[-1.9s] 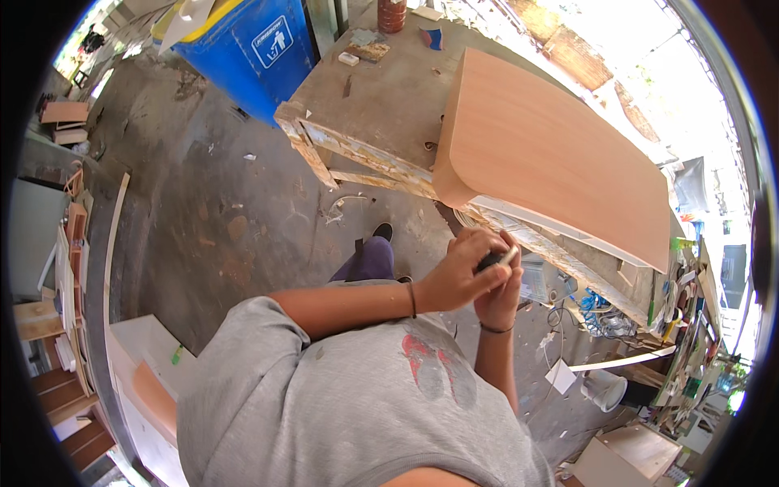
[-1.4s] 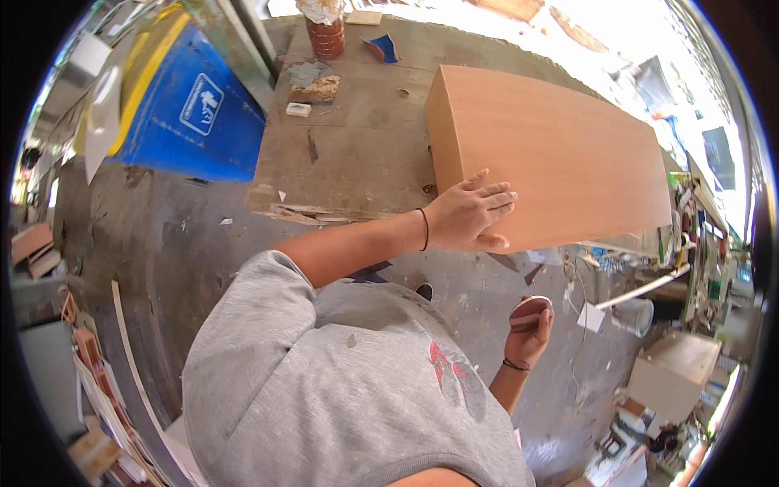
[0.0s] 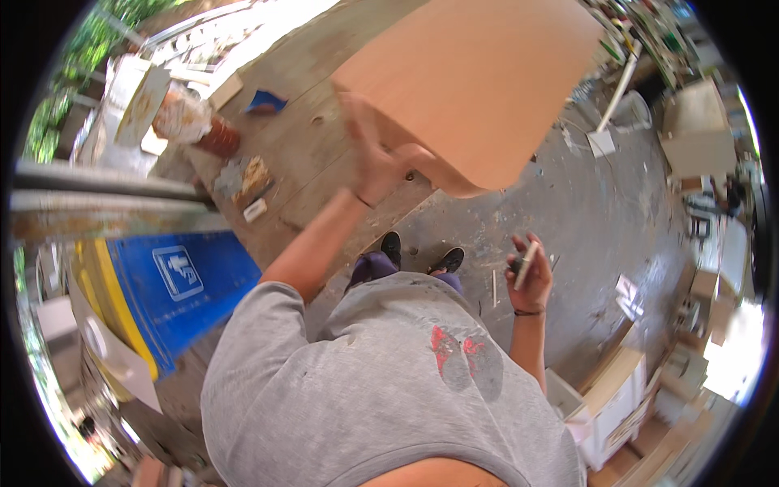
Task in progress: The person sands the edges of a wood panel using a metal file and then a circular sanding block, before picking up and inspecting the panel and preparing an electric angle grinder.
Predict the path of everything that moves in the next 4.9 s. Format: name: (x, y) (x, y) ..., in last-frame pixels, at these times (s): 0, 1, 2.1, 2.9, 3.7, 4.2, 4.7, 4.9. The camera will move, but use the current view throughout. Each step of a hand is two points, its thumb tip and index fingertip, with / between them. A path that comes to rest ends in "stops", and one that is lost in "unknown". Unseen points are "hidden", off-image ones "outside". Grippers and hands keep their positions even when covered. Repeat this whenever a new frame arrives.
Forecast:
large wood panel with rounded corner: (472, 88) (517, 94) (498, 106) stops
round black sanding pad: (523, 265) (514, 231) (544, 265) (556, 202) (537, 210) (535, 204) (547, 211) (535, 209)
left hand: (426, 163)/(368, 106) (406, 143)/(375, 109) (510, 78)/(501, 50) unknown
right hand: (539, 248)/(528, 231) (527, 220)/(536, 193) (537, 264)/(549, 257) (535, 192)/(552, 189) (529, 198)/(548, 196) (519, 196)/(540, 192) (525, 205)/(548, 198) (516, 206)/(539, 198)

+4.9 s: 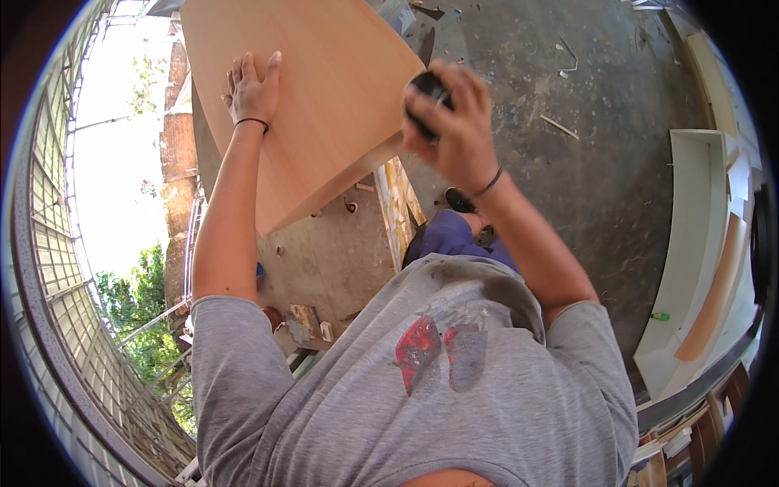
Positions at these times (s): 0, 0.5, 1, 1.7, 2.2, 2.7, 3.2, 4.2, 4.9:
round black sanding pad: (427, 103) (411, 128) (464, 77) (418, 86) (411, 64) (417, 61) (429, 80) (436, 119) (436, 93)
right hand: (414, 125)/(409, 95) (406, 135)/(399, 108) (443, 101)/(442, 70) (403, 97)/(402, 70) (401, 87)/(399, 57) (406, 93)/(402, 60) (408, 98)/(405, 66) (419, 146)/(410, 111) (417, 130)/(411, 101)

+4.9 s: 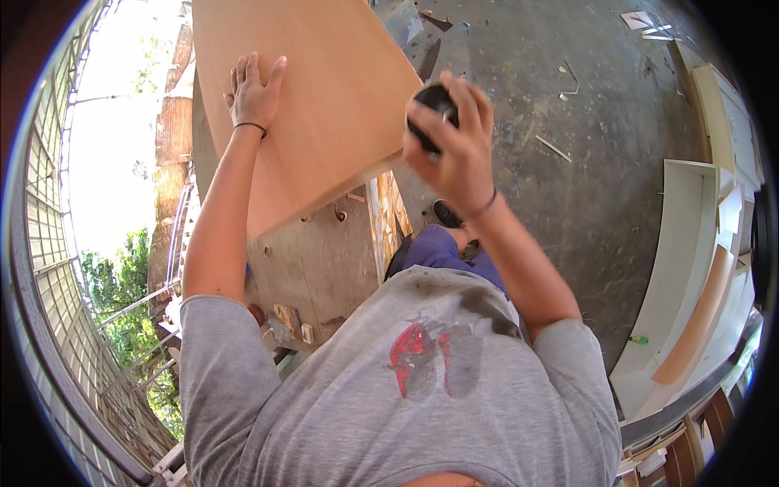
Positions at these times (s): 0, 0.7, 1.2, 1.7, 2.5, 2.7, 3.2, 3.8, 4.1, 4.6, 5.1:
large wood panel with rounded corner: (304, 95) (304, 95) (304, 95) (304, 95) (304, 95) (304, 95) (304, 95) (304, 95) (304, 95) (277, 49) (289, 63)
round black sanding pad: (433, 118) (389, 173) (374, 198) (393, 191) (388, 171) (443, 128) (373, 162) (353, 171) (476, 103) (445, 108) (457, 88)
right hand: (411, 152)/(408, 124) (381, 189)/(371, 170) (376, 222)/(360, 199) (391, 200)/(379, 172) (390, 192)/(368, 173) (418, 165)/(399, 133) (401, 186)/(361, 177) (361, 208)/(310, 170) (490, 96)/(449, 39) (458, 88)/(392, 82) (456, 48)/(395, 95)

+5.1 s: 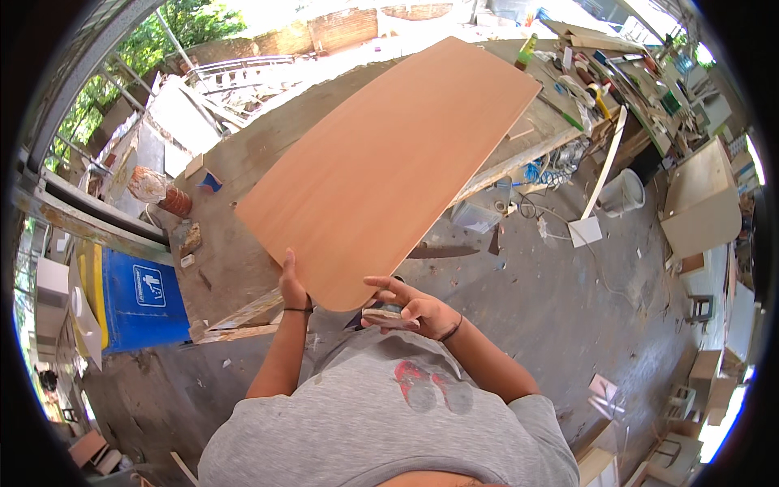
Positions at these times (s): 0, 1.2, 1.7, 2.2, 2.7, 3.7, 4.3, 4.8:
large wood panel with rounded corner: (383, 173) (406, 168) (408, 164) (418, 144) (412, 162) (407, 63) (421, 79) (390, 97)
round black sanding pad: (389, 319) (507, 182) (559, 129) (539, 105) (539, 105) (539, 105) hidden hidden
left hand: (281, 252)/(273, 247) (291, 293)/(306, 278) (285, 289)/(299, 283) (253, 292)/(276, 282) (270, 274)/(292, 271) (205, 223)/(237, 193) (190, 147)/(227, 115) (206, 162)/(225, 151)
right hand: (405, 316)/(368, 281) (524, 170)/(486, 160) (559, 117)/(548, 121) (525, 65)/(524, 74) (474, 52)/(489, 69) (565, 16)/(548, 19) (578, 76)/(550, 66) (550, 82)/(522, 82)

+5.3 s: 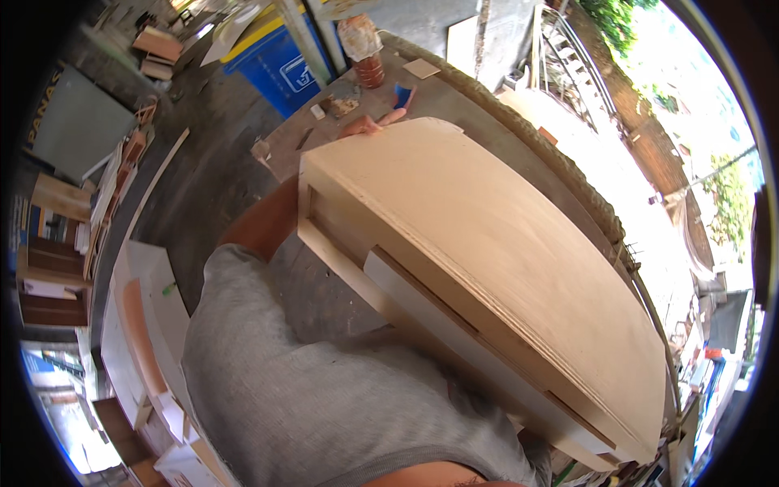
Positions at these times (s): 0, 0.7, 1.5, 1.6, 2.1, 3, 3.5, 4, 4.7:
large wood panel with rounded corner: (487, 280) (482, 284) (497, 325) (500, 333) (474, 310) (478, 305) (485, 304) (516, 326) (494, 306)
left hand: (374, 127)/(403, 114) (371, 134)/(404, 124) (351, 167)/(374, 172) (350, 178)/(373, 178) (349, 195)/(358, 180) (372, 204)/(362, 174) (408, 267)/(402, 227) (337, 256)/(324, 225) (352, 272)/(325, 238)
right hand: (621, 395)/(613, 367) (607, 434)/(605, 405) (546, 456)/(555, 432) (542, 457)/(548, 434) (528, 434)/(524, 421) (527, 444)/(517, 440) (534, 460)/(525, 459) (570, 459)/(574, 448) (564, 420)/(573, 413)

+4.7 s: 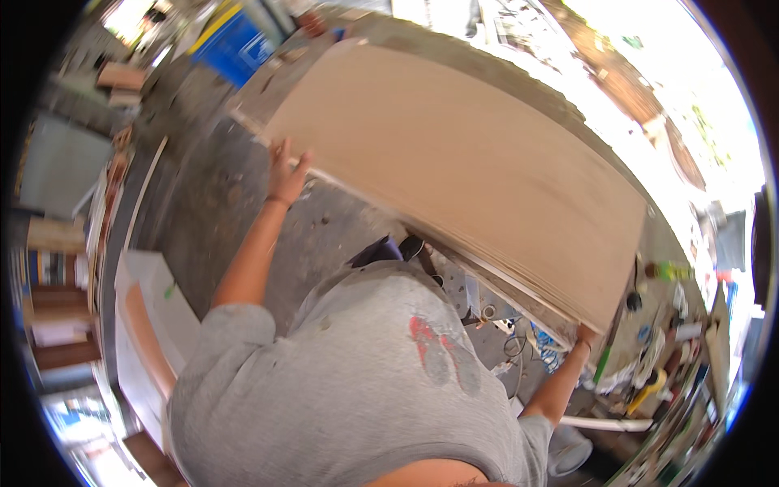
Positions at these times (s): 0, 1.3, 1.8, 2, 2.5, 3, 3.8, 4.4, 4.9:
large wood panel with rounded corner: (465, 185) (464, 152) stops
round black sanding pad: hidden (337, 137) (318, 125) (334, 76) (403, 94) (439, 241) (522, 395) (586, 375) (586, 422)
left hand: (311, 154)/(287, 137) (285, 131)/(309, 122) (288, 134)/(303, 123) (293, 138)/(306, 127) (284, 136)/(278, 121) (383, 238)/(424, 187) (550, 380)/(536, 395) (602, 356)/(599, 368) (593, 408)/(594, 405)
right hand: (585, 315)/(593, 305) (339, 143)/(320, 135) (330, 92)/(327, 86) (324, 94)/(321, 88) (403, 85)/(405, 75) (446, 234)/(459, 209) (515, 446)/(530, 438) (622, 457)/(624, 450) (661, 386)/(665, 386)

